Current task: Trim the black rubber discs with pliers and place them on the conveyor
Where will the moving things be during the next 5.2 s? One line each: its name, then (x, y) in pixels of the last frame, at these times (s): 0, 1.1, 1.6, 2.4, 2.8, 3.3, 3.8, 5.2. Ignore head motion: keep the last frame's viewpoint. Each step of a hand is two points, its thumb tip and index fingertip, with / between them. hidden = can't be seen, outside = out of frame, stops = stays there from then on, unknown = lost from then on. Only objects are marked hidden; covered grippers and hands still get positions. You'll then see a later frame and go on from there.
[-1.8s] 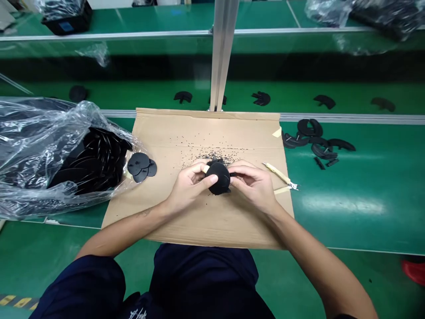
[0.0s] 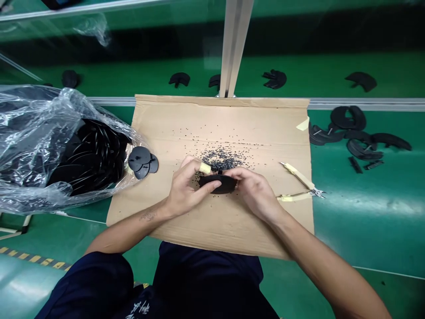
yellow-handled cutting pliers: (303, 186) (303, 186) (303, 186) (303, 186) (303, 186) (303, 186) (303, 186) (266, 155)
assembled black rubber disc: (218, 183) (222, 191) (220, 190) (222, 197) (220, 195) (217, 201) (203, 185) (203, 163)
left hand: (220, 182)/(209, 175) (223, 193)/(229, 179) (225, 196)/(229, 178) (223, 200)/(231, 190) (206, 185)/(228, 191) (222, 194)/(220, 187) (207, 171)/(212, 167) (201, 154)/(202, 150)
right hand: (236, 180)/(225, 178) (224, 191)/(222, 186) (225, 191)/(217, 188) (221, 197)/(220, 199) (221, 198)/(220, 195) (219, 198)/(221, 187) (257, 190)/(267, 183) (281, 153)/(246, 142)

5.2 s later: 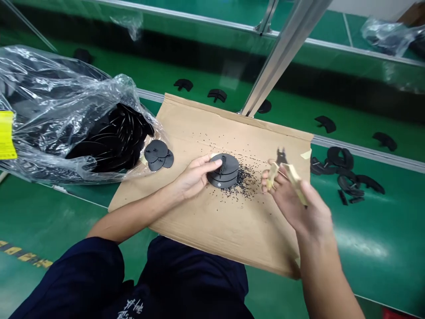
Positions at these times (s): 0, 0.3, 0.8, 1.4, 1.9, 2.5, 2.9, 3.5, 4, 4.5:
yellow-handled cutting pliers: (284, 175) (246, 183) (245, 190) (246, 192) (243, 188) (243, 186) (241, 187) (243, 190) (245, 184) (247, 186)
assembled black rubber disc: (223, 170) (225, 159) (237, 171) (233, 175) (233, 165) (245, 160) (246, 164) (247, 166) (240, 132) (235, 89)
left hand: (226, 161)/(223, 158) (225, 168)/(223, 158) (227, 180)/(229, 169) (229, 185)/(230, 172) (228, 173)/(218, 162) (230, 166)/(214, 158) (232, 172)/(215, 160) (234, 174)/(216, 162) (221, 137)/(213, 126) (228, 87)/(228, 85)
right hand: (297, 176)/(267, 160) (243, 185)/(242, 169) (241, 191)/(243, 174) (244, 190)/(244, 180) (242, 185)/(245, 176) (241, 186)/(244, 176) (240, 188)/(241, 178) (239, 189)/(238, 180) (243, 184)/(246, 173) (249, 183)/(249, 176)

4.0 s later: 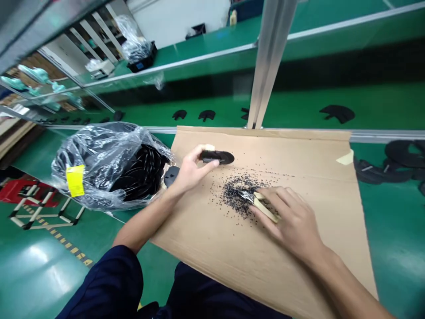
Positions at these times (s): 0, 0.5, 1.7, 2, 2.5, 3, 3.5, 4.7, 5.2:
yellow-handled cutting pliers: (259, 203) (264, 207) (270, 198) (296, 198) (285, 201) (284, 200) (274, 219) (282, 200) (277, 197)
assembled black rubber disc: (217, 157) (235, 106) (204, 128) stops
notched black rubber disc: (179, 114) (179, 114) (205, 115) (223, 115) (258, 210) (261, 205) (255, 202) (250, 202) (253, 205)
small round black disc: (171, 175) (171, 175) (171, 175) (171, 175) (171, 175) (172, 172) (240, 179) (236, 198) (234, 199)
left hand: (219, 158)/(211, 149) (228, 109)/(228, 107) unknown
right hand: (252, 204)/(254, 192) (260, 203)/(259, 194) (277, 195)/(268, 187) (276, 191)/(276, 188) (265, 199)/(258, 193) (258, 202)/(271, 207) (273, 207)/(262, 206) (258, 199)/(259, 191) (255, 199)/(269, 205)

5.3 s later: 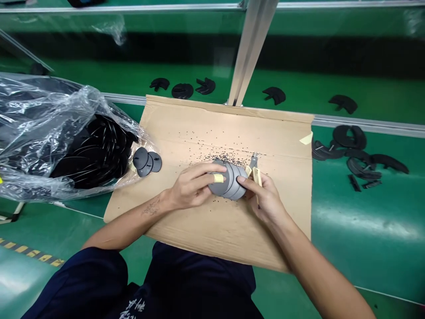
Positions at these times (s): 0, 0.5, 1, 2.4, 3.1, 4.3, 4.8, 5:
yellow-handled cutting pliers: (255, 172) (253, 176) (251, 178) (243, 195) (240, 189) (244, 187) (256, 190) (241, 188)
notched black rubber disc: (234, 181) (232, 183) (229, 181) (221, 187) (215, 186) (220, 181) (218, 184) (218, 186)
left hand: (211, 179)/(227, 180) (222, 184)/(229, 170) (220, 183)/(229, 156) (224, 193)/(229, 179) (223, 190)/(224, 181) (221, 184)/(220, 174) (215, 181)/(222, 177) (221, 188)/(222, 182)
right hand: (235, 175)/(247, 180) (234, 178)/(237, 178) (232, 179)/(234, 176) (225, 191)/(227, 190) (236, 184)/(232, 177) (233, 183)/(231, 177) (242, 183)/(237, 178) (242, 179)/(237, 174)

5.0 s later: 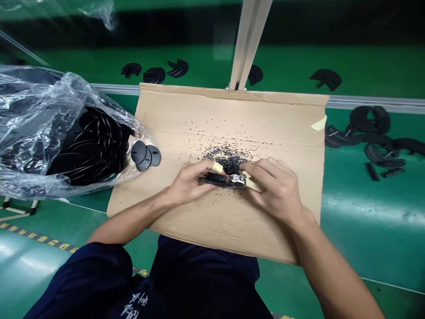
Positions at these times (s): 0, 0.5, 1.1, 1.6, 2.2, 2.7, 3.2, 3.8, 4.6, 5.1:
yellow-handled cutting pliers: (246, 182) (243, 184) (241, 187) (243, 178) (254, 172) (258, 167) (256, 173) (272, 167) (266, 188) (275, 196)
notched black rubber disc: (220, 180) (220, 185) (220, 188) (221, 187) (213, 63) (195, 67) stops
notched black rubber disc: (131, 68) (131, 68) (131, 68) (131, 68) (131, 68) (117, 39) outside (240, 207) (248, 189) (251, 167)
small round black disc: (138, 152) (138, 152) (138, 152) (138, 152) (138, 152) (138, 152) (138, 152) (154, 153) (185, 157) (222, 161)
left hand: (223, 182)/(225, 175) (224, 186)/(222, 178) (225, 187)/(223, 182) (226, 189)/(229, 180) (213, 64)/(215, 60) (161, 27)/(156, 14) (145, 5)/(144, 8) (240, 166)/(244, 168) (179, 148)/(185, 147) (232, 160)/(229, 172)
right hand: (246, 172)/(241, 167) (243, 174)/(238, 169) (246, 174)/(240, 173) (246, 173)/(238, 169) (257, 167)/(250, 158) (261, 162)/(253, 152) (259, 166)/(248, 156) (246, 168)/(242, 160) (255, 177)/(245, 174) (263, 175)/(268, 158)

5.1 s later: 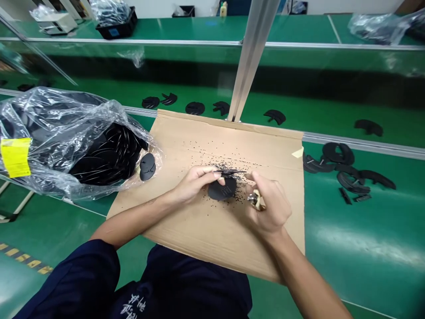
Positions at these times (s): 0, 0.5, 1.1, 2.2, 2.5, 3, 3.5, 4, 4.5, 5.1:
yellow-handled cutting pliers: (256, 201) (262, 179) (255, 182) (247, 187) (246, 190) (242, 198) (241, 199) (240, 191) (235, 194) (235, 190)
notched black rubber disc: (236, 172) (242, 179) (237, 179) (228, 183) (229, 185) (225, 191) (223, 193) (212, 186) (214, 190) (214, 190)
left hand: (225, 172)/(223, 183) (220, 182)/(223, 176) (219, 176)/(214, 164) (220, 179)/(224, 170) (219, 187)/(230, 181) (223, 192)/(228, 179) (224, 195)/(227, 183) (221, 190)/(220, 180) (222, 196)/(224, 186) (223, 192)/(226, 182)
right hand: (249, 186)/(250, 171) (243, 175)/(251, 183) (237, 178)/(250, 191) (227, 183)/(232, 185) (231, 187)/(232, 180) (229, 192)/(227, 189) (227, 193)/(225, 192) (235, 187)/(229, 179) (232, 189)/(228, 183) (239, 187)/(232, 181)

